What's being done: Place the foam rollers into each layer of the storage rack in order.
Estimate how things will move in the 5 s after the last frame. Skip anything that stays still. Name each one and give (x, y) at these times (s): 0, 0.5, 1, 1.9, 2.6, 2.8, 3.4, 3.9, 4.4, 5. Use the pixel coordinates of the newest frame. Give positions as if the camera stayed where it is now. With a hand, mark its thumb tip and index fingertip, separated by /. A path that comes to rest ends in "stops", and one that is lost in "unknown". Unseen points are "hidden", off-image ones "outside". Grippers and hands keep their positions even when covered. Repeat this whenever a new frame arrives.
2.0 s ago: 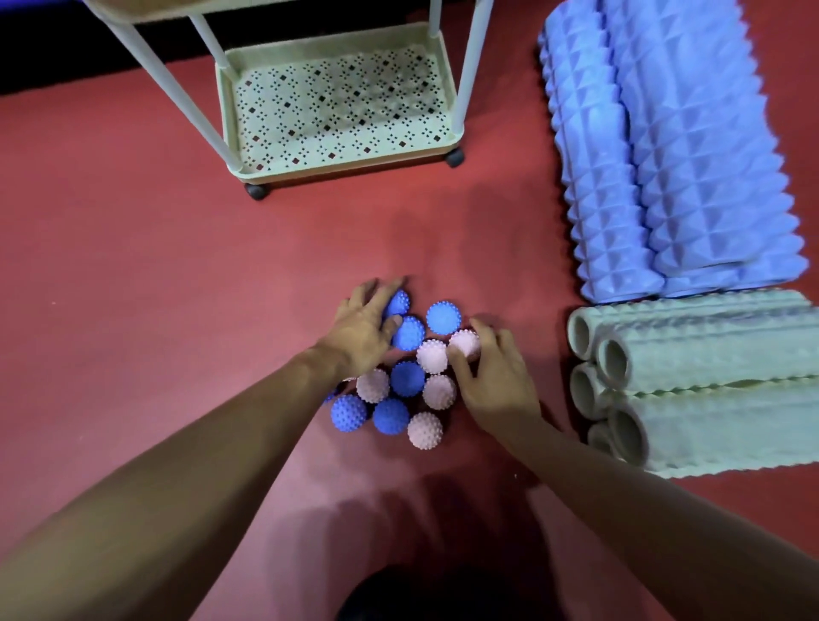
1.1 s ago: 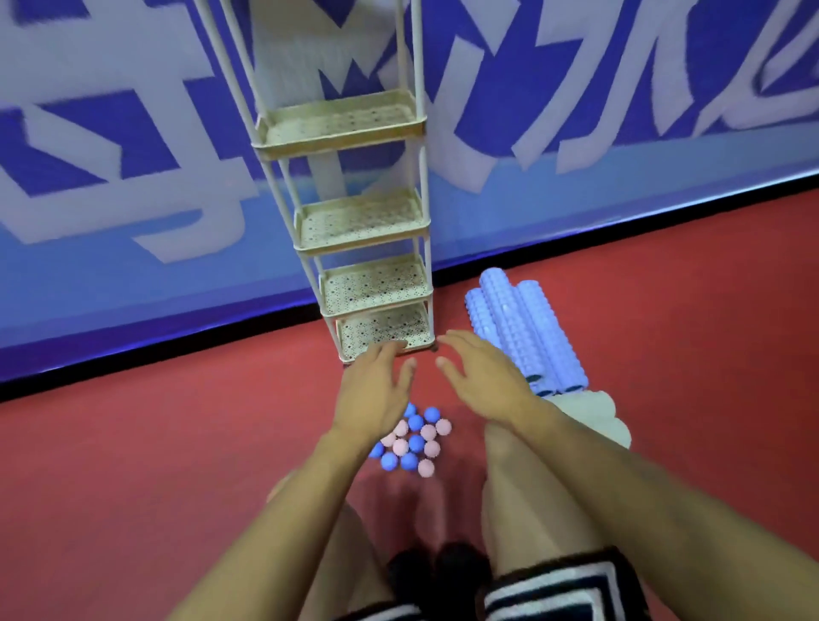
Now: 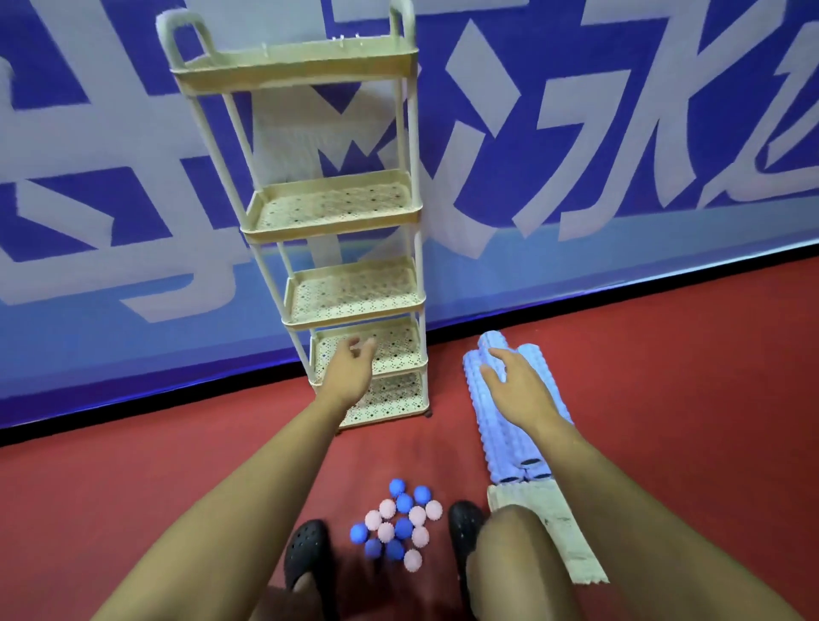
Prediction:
cream tiered storage rack: (352, 289) (361, 298) (357, 311) (340, 336) stops
blue textured foam roller: (508, 403) (503, 382) (492, 386) (479, 435) (431, 459) (403, 457) (384, 456) (386, 452) (390, 456) (388, 444)
left hand: (376, 339)/(360, 338) (354, 313)/(360, 321) (359, 330)/(362, 335) (342, 362)/(351, 365) (330, 432)/(330, 441) (341, 444)/(337, 455) (351, 450)/(348, 463) (362, 460)/(348, 446) (388, 476)/(389, 434) (386, 470)/(381, 440)
right hand: (480, 366)/(485, 357) (501, 434)/(535, 418) (474, 420)/(495, 439) (500, 423)/(545, 435) (477, 432)/(498, 453) (442, 430)/(464, 451) (436, 453)/(431, 466) (441, 445)/(435, 458) (453, 432)/(450, 450) (431, 409)/(438, 420)

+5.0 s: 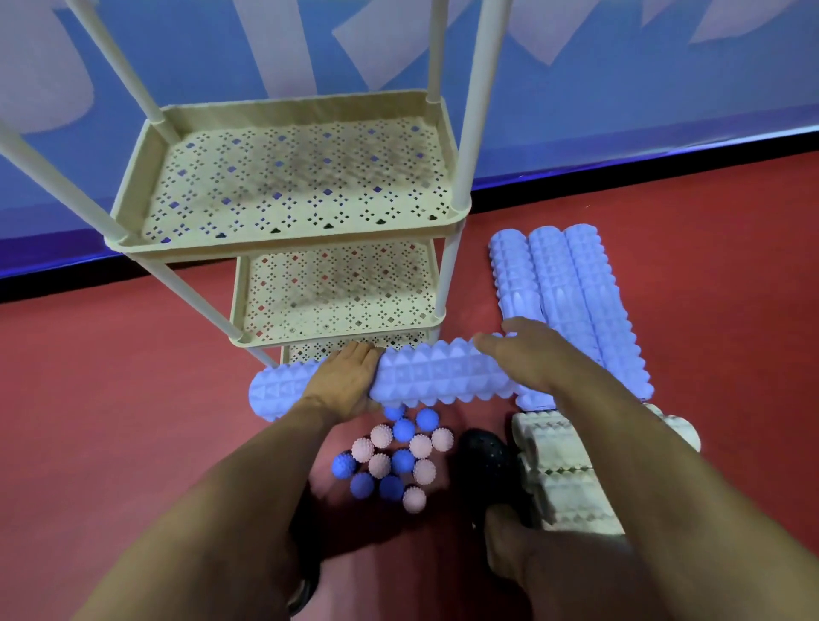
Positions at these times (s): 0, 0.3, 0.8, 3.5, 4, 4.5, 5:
blue textured foam roller: (390, 376) (399, 387) (392, 383) hidden (375, 340) (463, 298) (463, 298)
left hand: (385, 407)/(375, 361) (404, 411)/(396, 366) (388, 402)/(397, 357) unknown
right hand: (476, 335)/(491, 357) (439, 327)/(446, 344) (458, 348)/(459, 335) (441, 381)/(449, 362) (443, 362)/(452, 349) (524, 398)/(548, 378) (508, 381)/(553, 364)

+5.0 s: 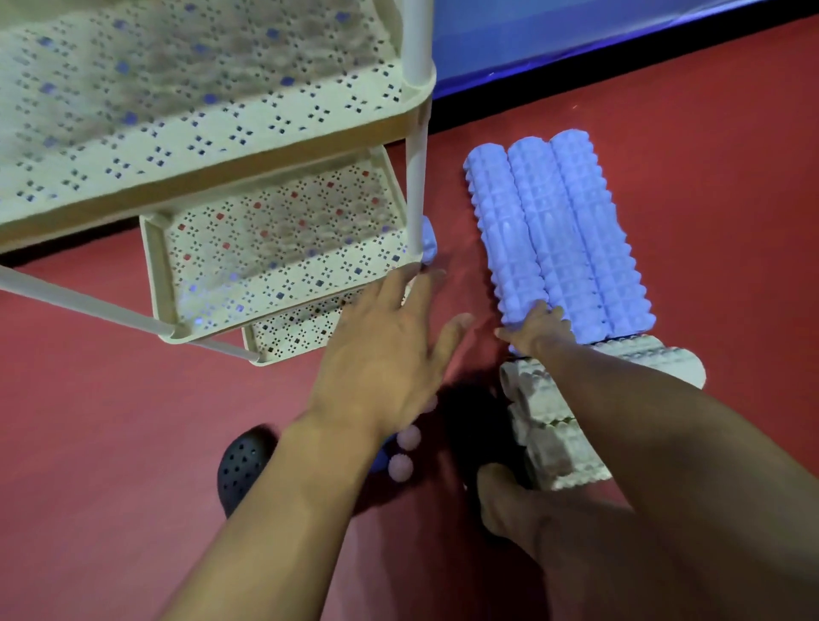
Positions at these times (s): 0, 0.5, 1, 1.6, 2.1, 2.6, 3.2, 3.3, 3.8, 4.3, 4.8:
blue textured foam roller: (508, 243) (494, 248) (487, 265) (774, 314) (449, 352) (364, 468) (454, 407) (433, 395) (378, 348) (317, 325) (306, 330)
left hand: (467, 314)/(441, 272) (434, 318)/(410, 291) (417, 316)/(382, 270) (187, 442)/(307, 353) (46, 463)/(100, 398) outside/(9, 413) (37, 384)/outside (39, 362)/outside (78, 312)/outside (92, 317)/outside (94, 312)/outside
right hand: (492, 331)/(542, 305) (473, 329)/(537, 311) (465, 290)/(480, 313) (338, 481)/(315, 398) (502, 242)/(418, 259) (433, 330)/(391, 348) (434, 349)/(442, 365) (412, 340)/(420, 355) (370, 325)/(373, 323) (306, 309)/(313, 305) (335, 314)/(349, 319)

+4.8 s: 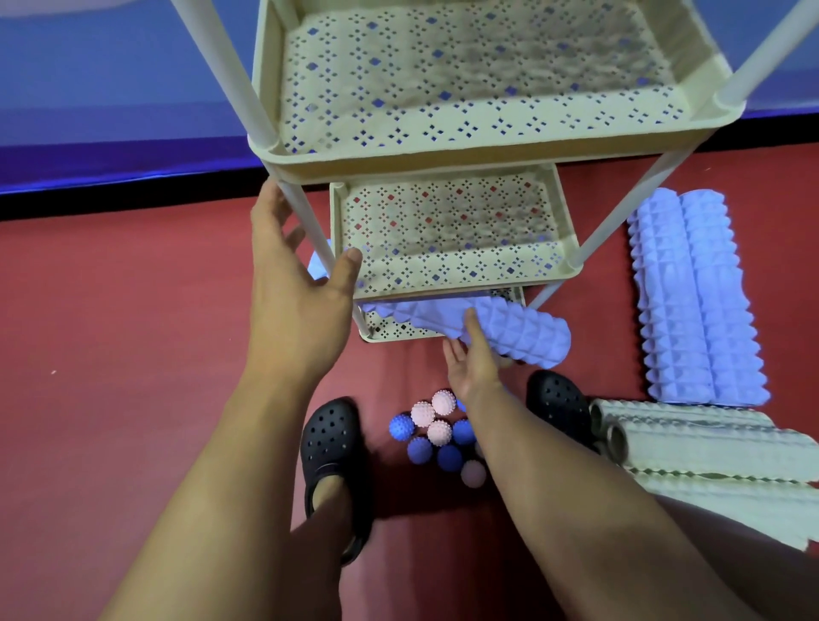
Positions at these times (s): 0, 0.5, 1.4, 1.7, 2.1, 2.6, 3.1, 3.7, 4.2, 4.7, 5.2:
blue textured foam roller: (442, 316) (441, 316) (428, 307) (420, 308) (407, 309) (400, 309) (306, 276) (440, 302) (422, 300) stops
blue textured foam roller: (669, 294) (669, 294) (669, 294) (669, 294) (669, 294) (669, 294) (669, 294) (669, 294) (669, 294) (687, 284) (703, 271)
left hand: (356, 249)/(285, 168) (357, 224)/(321, 183) (301, 215)/(305, 203) (292, 215)/(291, 202) (309, 319)/(272, 265) (340, 321)/(257, 277) (351, 331)/(277, 275) (359, 352)/(310, 291) (566, 349)/(541, 332) (626, 353)/(599, 340) (652, 341)/(614, 330)
right hand: (463, 309)/(465, 318) (534, 324)/(551, 335) (498, 292)/(535, 302) (500, 298)/(521, 279) (510, 310)/(518, 298) (513, 308)/(527, 305) (531, 300)/(554, 266) (550, 331)/(571, 289) (645, 346)/(684, 313) (641, 367)/(707, 370) (663, 311)/(646, 332)

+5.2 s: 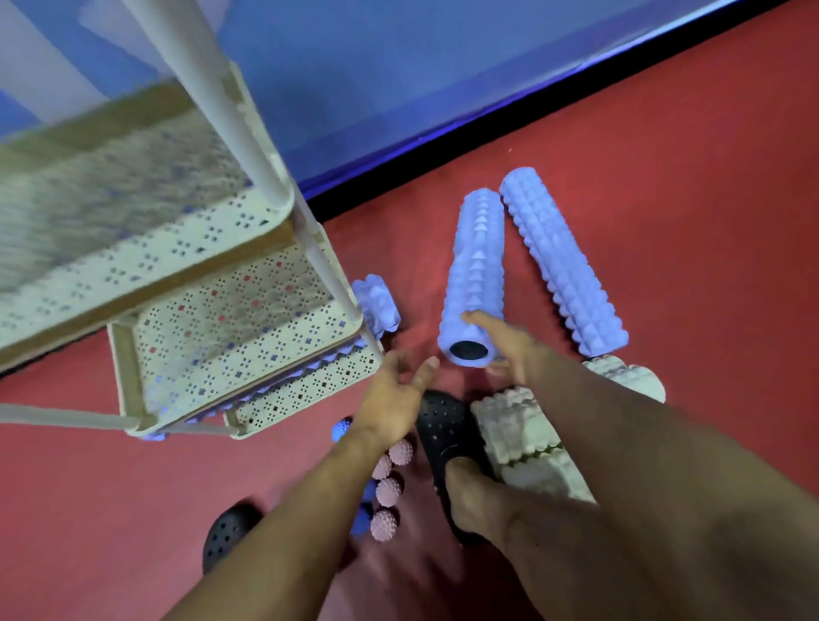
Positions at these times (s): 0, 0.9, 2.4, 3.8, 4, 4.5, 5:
blue textured foam roller: (475, 271) (412, 228) (203, 422) (218, 352) (201, 355) (202, 336) (209, 326)
left hand: (436, 360)/(418, 354) outside/(41, 609) outside outside outside outside outside
right hand: (459, 318)/(468, 335) outside/(76, 602) (356, 386)/(350, 389) (249, 300)/(324, 335) (228, 311)/(297, 341) (251, 275)/(297, 313) (235, 297)/(247, 339)

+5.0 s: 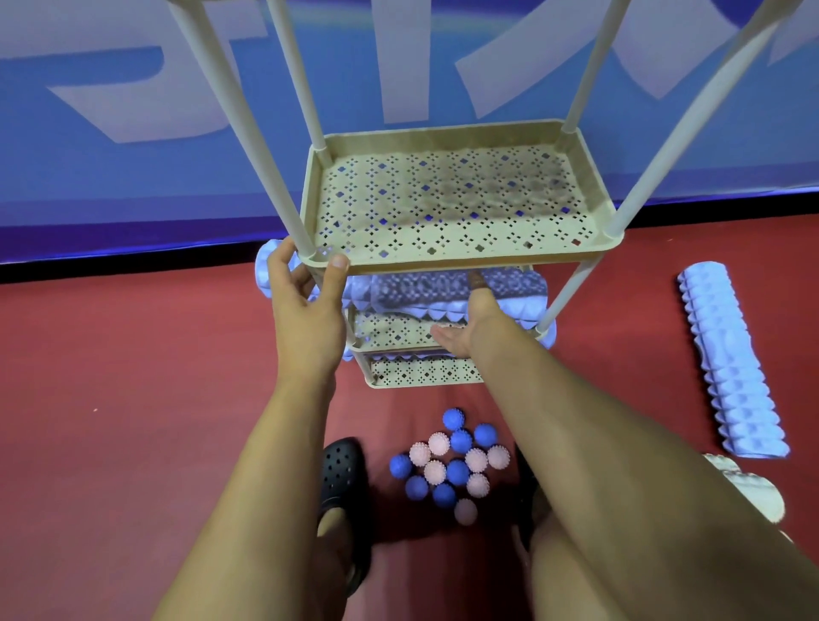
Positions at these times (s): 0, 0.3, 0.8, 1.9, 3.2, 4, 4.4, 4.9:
blue textured foam roller: (403, 289) (406, 289) (442, 285) (390, 269) stops
blue textured foam roller: (731, 356) (731, 356) (731, 356) (731, 356) (732, 352) (744, 322) (657, 273) (601, 289)
left hand: (340, 257)/(310, 238) (339, 256)/(309, 238) (342, 255)/(311, 236) (343, 260)/(302, 228) (659, 358)/(638, 344) (680, 329)/(630, 305) (565, 338)/(536, 326) (432, 324)/(416, 314)
right hand: (469, 277)/(452, 311) (456, 271)/(447, 291) (502, 277)/(494, 298) (471, 295)/(479, 303) (713, 429)/(771, 432) (751, 295)/(680, 304) (559, 351)/(525, 345) (502, 334)/(485, 317)

